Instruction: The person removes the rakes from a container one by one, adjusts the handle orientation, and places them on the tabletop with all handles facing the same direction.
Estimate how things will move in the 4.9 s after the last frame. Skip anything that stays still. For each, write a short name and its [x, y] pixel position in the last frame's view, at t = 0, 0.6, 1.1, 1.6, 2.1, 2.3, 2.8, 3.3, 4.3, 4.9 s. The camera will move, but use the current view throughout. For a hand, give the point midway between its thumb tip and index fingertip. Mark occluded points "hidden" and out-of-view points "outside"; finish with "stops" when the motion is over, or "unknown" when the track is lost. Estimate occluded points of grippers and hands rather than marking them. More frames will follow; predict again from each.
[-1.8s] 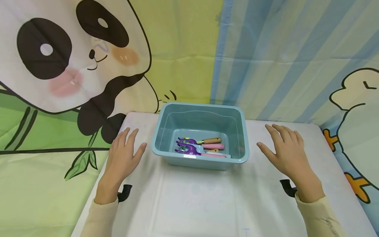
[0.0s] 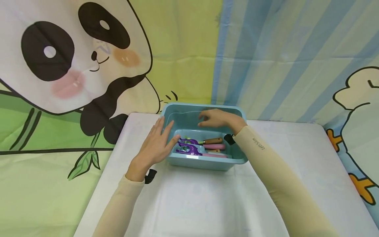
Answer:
green rake with wooden handle: [203, 142] [203, 142] [203, 142] [203, 142] [203, 142] [203, 142] [202, 139] [202, 132] [203, 119] [222, 110]
right hand: [196, 123] [199, 132] [203, 139] [210, 144] [205, 144] [204, 142] [208, 141] [208, 131] [205, 120] [226, 113]

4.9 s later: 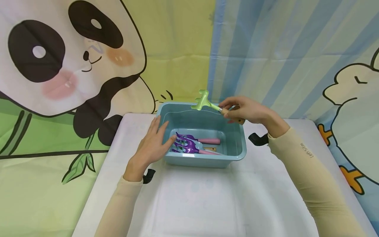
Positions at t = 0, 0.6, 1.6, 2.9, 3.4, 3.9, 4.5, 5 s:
green rake with wooden handle: [218, 109] [249, 109] [259, 134] [256, 136] stops
right hand: [221, 111] [251, 113] [258, 136] [261, 136] [261, 133] [249, 113] [209, 113] [197, 140]

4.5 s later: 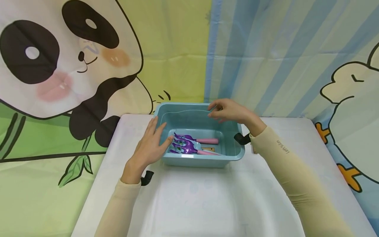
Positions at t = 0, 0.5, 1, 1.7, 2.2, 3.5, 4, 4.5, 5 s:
purple rake with pink handle: [197, 151] [197, 151] [197, 151] [197, 151] [198, 147] [213, 115] [240, 114] [266, 125] [277, 137]
right hand: [207, 113] [195, 140] [197, 152] [199, 154] [199, 151] [217, 117] [241, 118] [265, 129] [274, 137]

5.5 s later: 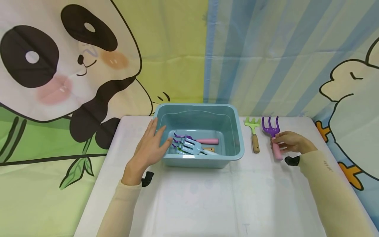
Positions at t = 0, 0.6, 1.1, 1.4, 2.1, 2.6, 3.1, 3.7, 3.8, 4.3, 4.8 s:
right hand: [271, 141] [274, 142] [275, 142] [276, 141] [254, 117] [227, 111] [197, 120] [195, 134] [196, 135] [200, 143] [200, 142]

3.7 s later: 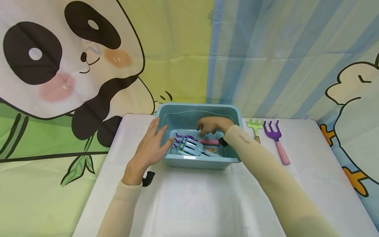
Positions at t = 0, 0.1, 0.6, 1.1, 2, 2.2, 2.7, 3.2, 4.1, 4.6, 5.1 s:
purple rake with pink handle: [198, 140] [198, 140] [198, 140] [199, 140] [198, 133] [197, 130] [198, 122] [214, 116] [268, 118] [297, 128] [301, 141]
right hand: [197, 134] [198, 135] [202, 143] [201, 143] [202, 135] [200, 133] [202, 125] [217, 120] [268, 123] [297, 133] [299, 145]

